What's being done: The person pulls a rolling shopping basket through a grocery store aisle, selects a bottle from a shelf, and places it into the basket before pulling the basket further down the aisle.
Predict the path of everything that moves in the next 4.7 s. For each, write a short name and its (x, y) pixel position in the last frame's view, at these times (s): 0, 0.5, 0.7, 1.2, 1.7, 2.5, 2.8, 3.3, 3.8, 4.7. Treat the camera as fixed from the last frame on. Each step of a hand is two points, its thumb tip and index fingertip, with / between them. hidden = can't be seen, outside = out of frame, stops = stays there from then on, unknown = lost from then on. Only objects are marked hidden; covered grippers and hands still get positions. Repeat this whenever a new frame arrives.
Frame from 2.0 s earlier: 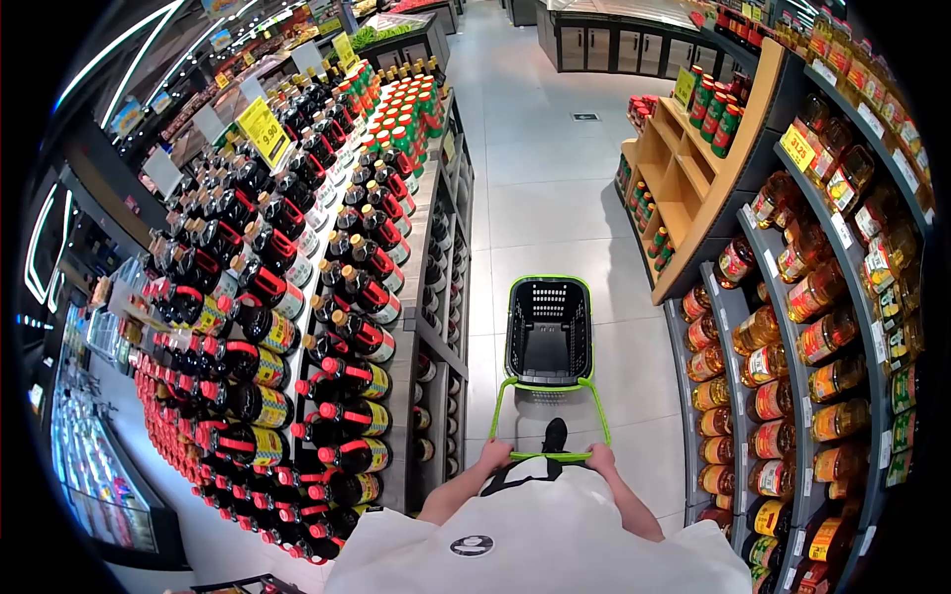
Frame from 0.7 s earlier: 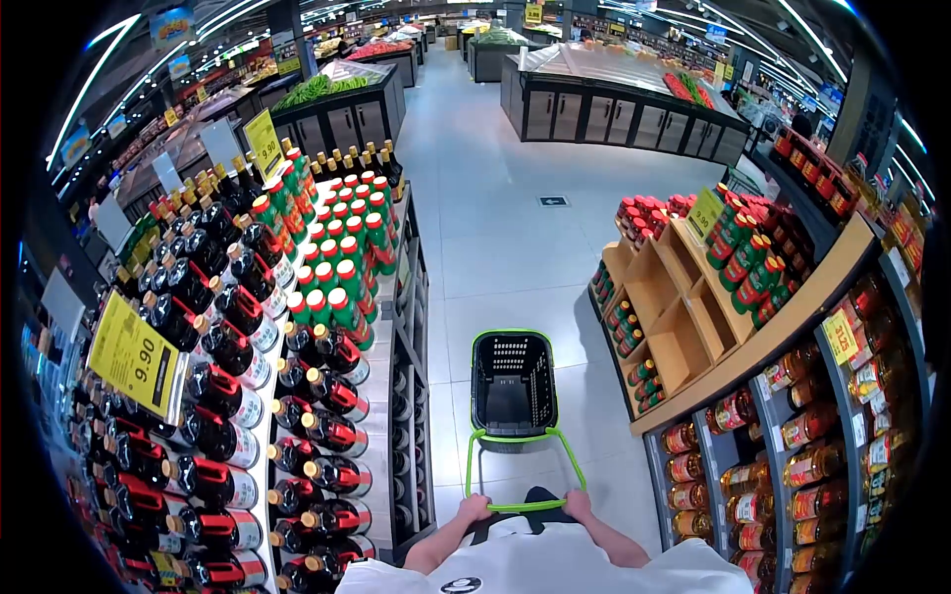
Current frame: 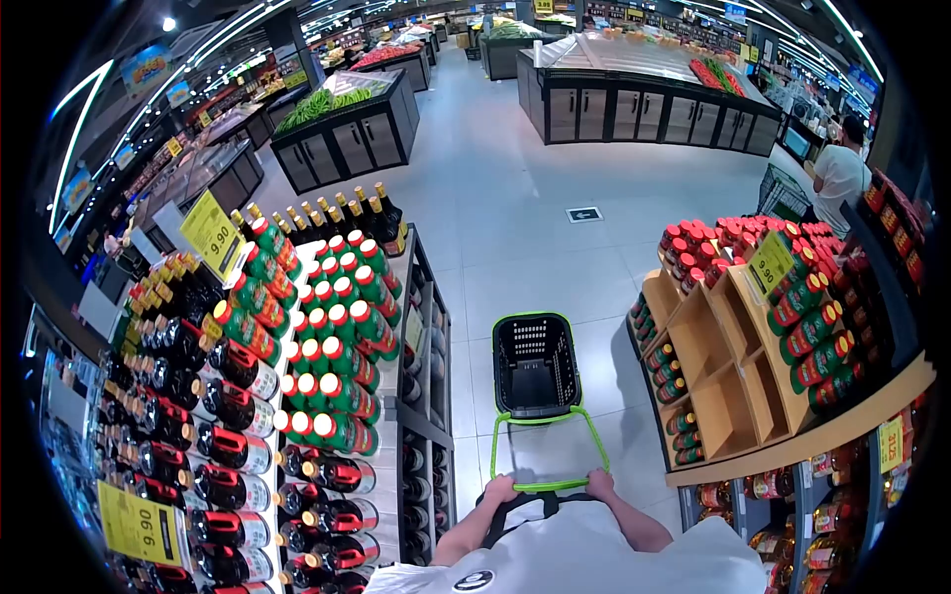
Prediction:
black rolling shopping basket with green handle: (535, 364) (515, 308) (509, 290) (513, 261) (518, 229) (482, 208) (473, 203) (471, 202) (472, 194) (444, 193)
left hand: (521, 491)/(515, 485) (487, 421)/(487, 417) (474, 390)/(475, 384) (478, 339)/(478, 337) (507, 298)/(502, 299) (492, 235)/(488, 238) (484, 226)/(480, 228) (475, 211)/(474, 216) (479, 205)/(477, 207) (457, 212)/(456, 215)
right hand: (590, 485)/(589, 481) (563, 422)/(563, 420) (555, 396)/(554, 393) (561, 343)/(557, 341) (573, 278)/(569, 276) (543, 209)/(540, 209) (531, 200)/(529, 202) (500, 185)/(499, 186) (506, 181)/(506, 182) (489, 182)/(487, 183)

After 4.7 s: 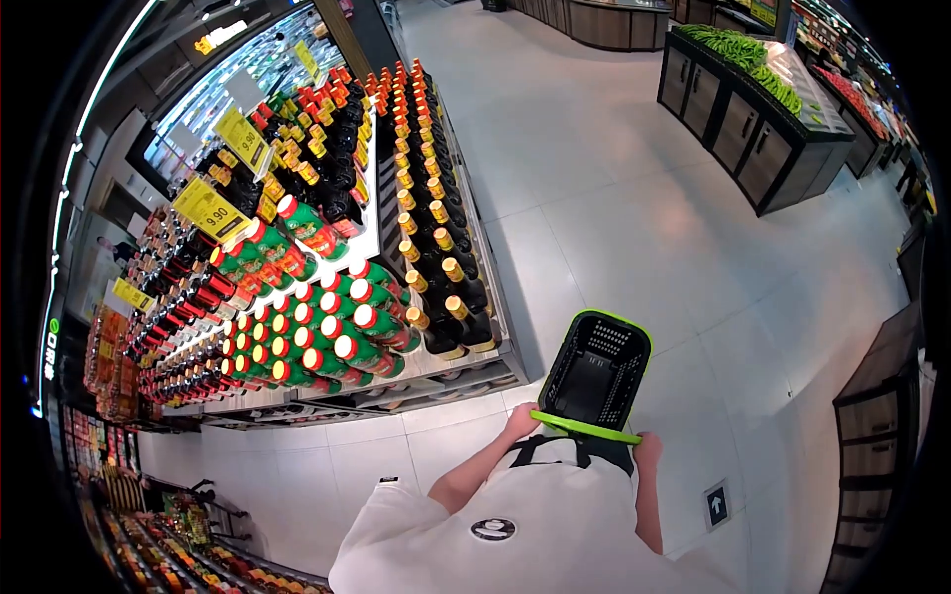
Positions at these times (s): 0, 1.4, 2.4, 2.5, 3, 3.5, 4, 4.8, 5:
black rolling shopping basket with green handle: (594, 374) (599, 253) (558, 206) (560, 204) (576, 190) (597, 188) (595, 178) (593, 157) (592, 153)
left hand: (541, 417)/(537, 416) (597, 358)/(592, 358) (536, 280)/(537, 280) (537, 273)/(538, 273) (565, 273)/(568, 271) (598, 267)/(591, 264) (625, 249)/(616, 254) (646, 185)/(645, 189) (646, 176)/(645, 180)
right hand: (638, 443)/(636, 439) (680, 330)/(677, 330) (631, 282)/(632, 281) (632, 280)/(634, 279) (650, 252)/(649, 250) (653, 210)/(649, 210) (645, 182)/(642, 181) (639, 148)/(632, 146) (632, 141)/(625, 141)

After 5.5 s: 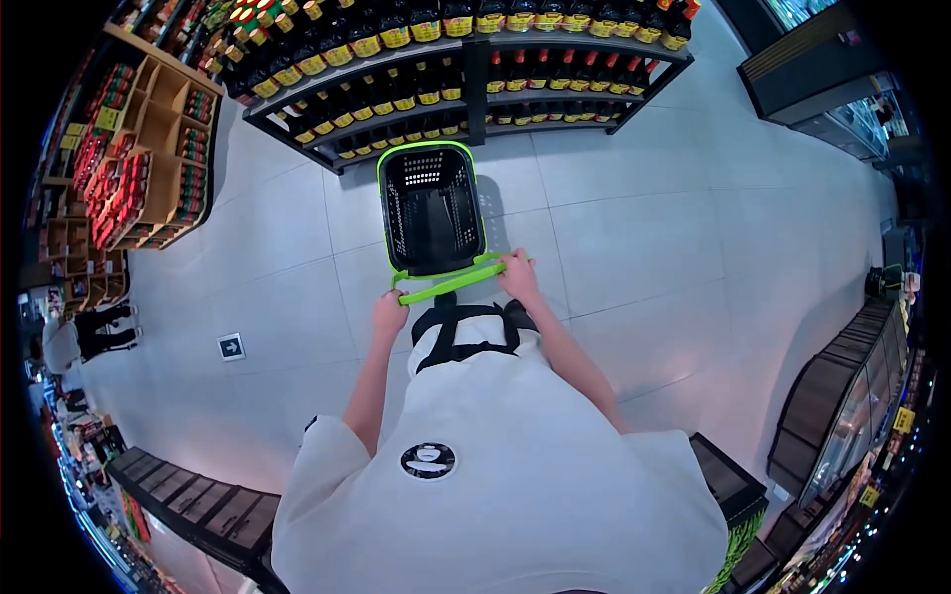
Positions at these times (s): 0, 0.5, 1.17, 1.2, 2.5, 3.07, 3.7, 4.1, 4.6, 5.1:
black rolling shopping basket with green handle: (431, 209) (375, 221) (313, 235) (313, 233) (320, 204) (315, 198) (280, 207) (264, 208) (285, 204) (317, 223)
left hand: (402, 300)/(402, 298) (377, 326)/(375, 323) (378, 311)/(375, 307) (378, 310)/(375, 306) (383, 276)/(373, 267) (369, 277)/(362, 270) (297, 262)/(285, 261) (265, 254)/(254, 252) (285, 251)/(278, 257) (304, 252)/(300, 260)
right hand: (503, 276)/(501, 264) (442, 260)/(434, 251) (409, 222)/(398, 216) (410, 220)/(400, 215) (416, 197)/(413, 195) (402, 195)/(396, 193) (331, 188)/(324, 183) (288, 174)/(274, 157) (281, 164)/(272, 157) (295, 180)/(287, 173)

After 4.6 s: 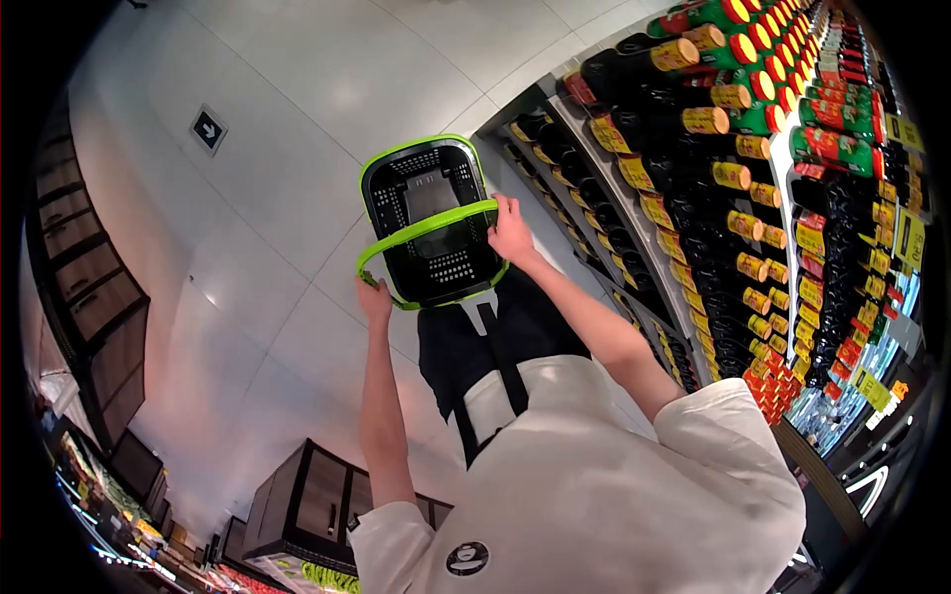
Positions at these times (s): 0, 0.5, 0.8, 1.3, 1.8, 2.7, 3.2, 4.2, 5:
dark sauce bottle with yellow cap and label: (617, 73) (617, 73) (617, 73) (617, 73) (617, 73) (617, 73) (621, 74) (538, 199) (444, 383)
left hand: (382, 282)/(367, 274) (381, 235)/(368, 229) (389, 235)/(370, 228) (389, 242)/(374, 233) (431, 292)/(430, 286) (698, 113)/(691, 70) (715, 87)/(705, 92) (664, 198)/(661, 222) (322, 497)/(344, 504)
right hand: (496, 230)/(498, 198) (461, 172)/(464, 150) (459, 171)/(465, 151) (461, 195)/(466, 171) (499, 289)/(501, 288) (592, 310)/(586, 309) (601, 316)/(596, 315) (618, 290)/(609, 288) (537, 372)/(471, 366)

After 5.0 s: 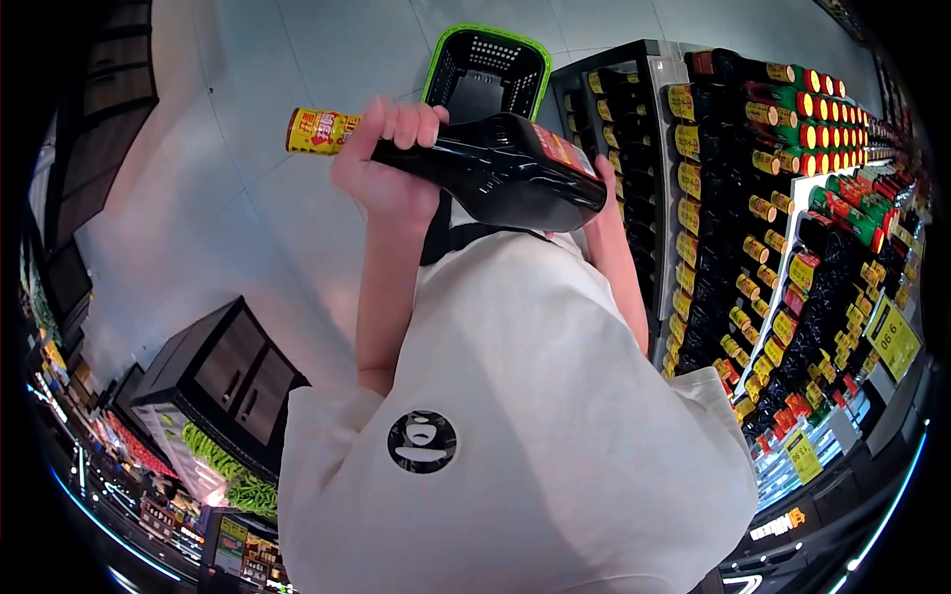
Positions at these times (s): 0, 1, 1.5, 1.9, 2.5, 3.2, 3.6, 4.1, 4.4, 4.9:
black rolling shopping basket with green handle: (486, 80) (486, 80) (486, 80) (486, 80) (486, 80) (486, 80) (486, 80) (487, 101) stops
dark sauce bottle with yellow cap and label: (483, 166) (430, 189) (420, 184) (434, 186) (454, 183) (493, 113) (499, 94) (484, 78) (481, 73) (479, 71)
left hand: (367, 110)/(377, 142) (302, 95)/(306, 122) (296, 99)/(302, 123) (317, 99)/(322, 123) (370, 92)/(369, 115) (506, 94)/(503, 99) (508, 89)/(503, 93) (491, 73)/(487, 76) (485, 68)/(483, 71) (484, 67)/(478, 68)
right hand: (603, 154)/(530, 145) (491, 273)/(472, 157) (474, 274)/(452, 181) (495, 278)/(474, 205) (511, 251)/(509, 172) (509, 109)/(490, 114) (510, 115)/(509, 116) (525, 95)/(546, 82) stops

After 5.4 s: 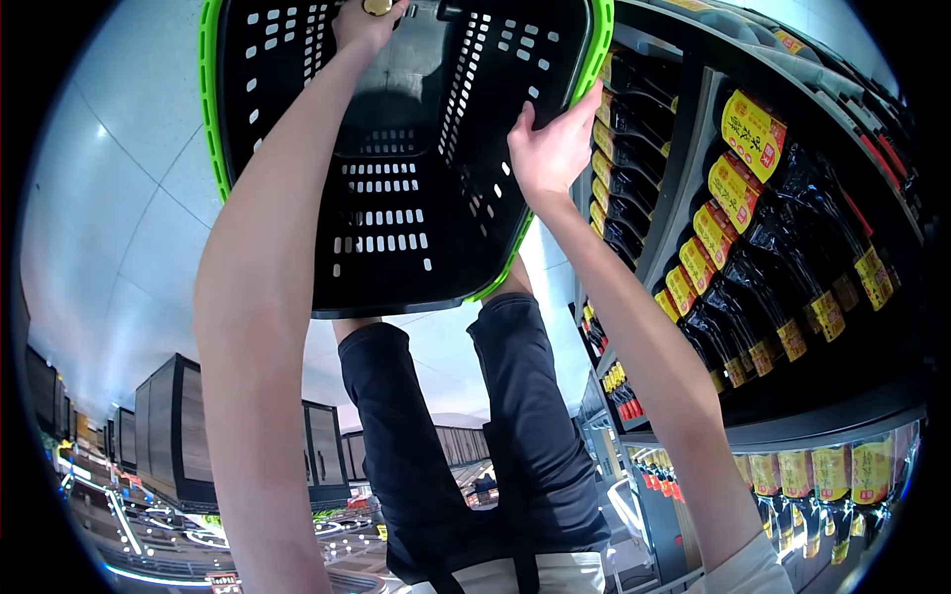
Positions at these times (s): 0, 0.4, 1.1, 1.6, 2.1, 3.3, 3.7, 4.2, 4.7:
black rolling shopping basket with green handle: (406, 137) (387, 149) (357, 190) (348, 227) (354, 229) hidden hidden hidden hidden
dark sauce bottle with yellow cap and label: (383, 10) (358, 35) stops
left hand: (407, 8)/(385, 3) (386, 67)/(351, 49) (320, 272)/(327, 260) (246, 239)/(202, 211) (238, 231)/(223, 182) outside outside unknown
right hand: (535, 113)/(602, 82) (534, 115)/(601, 86) (527, 133)/(594, 105) (536, 164)/(581, 128) (547, 211)/(562, 170) outside outside/(572, 590) outside outside

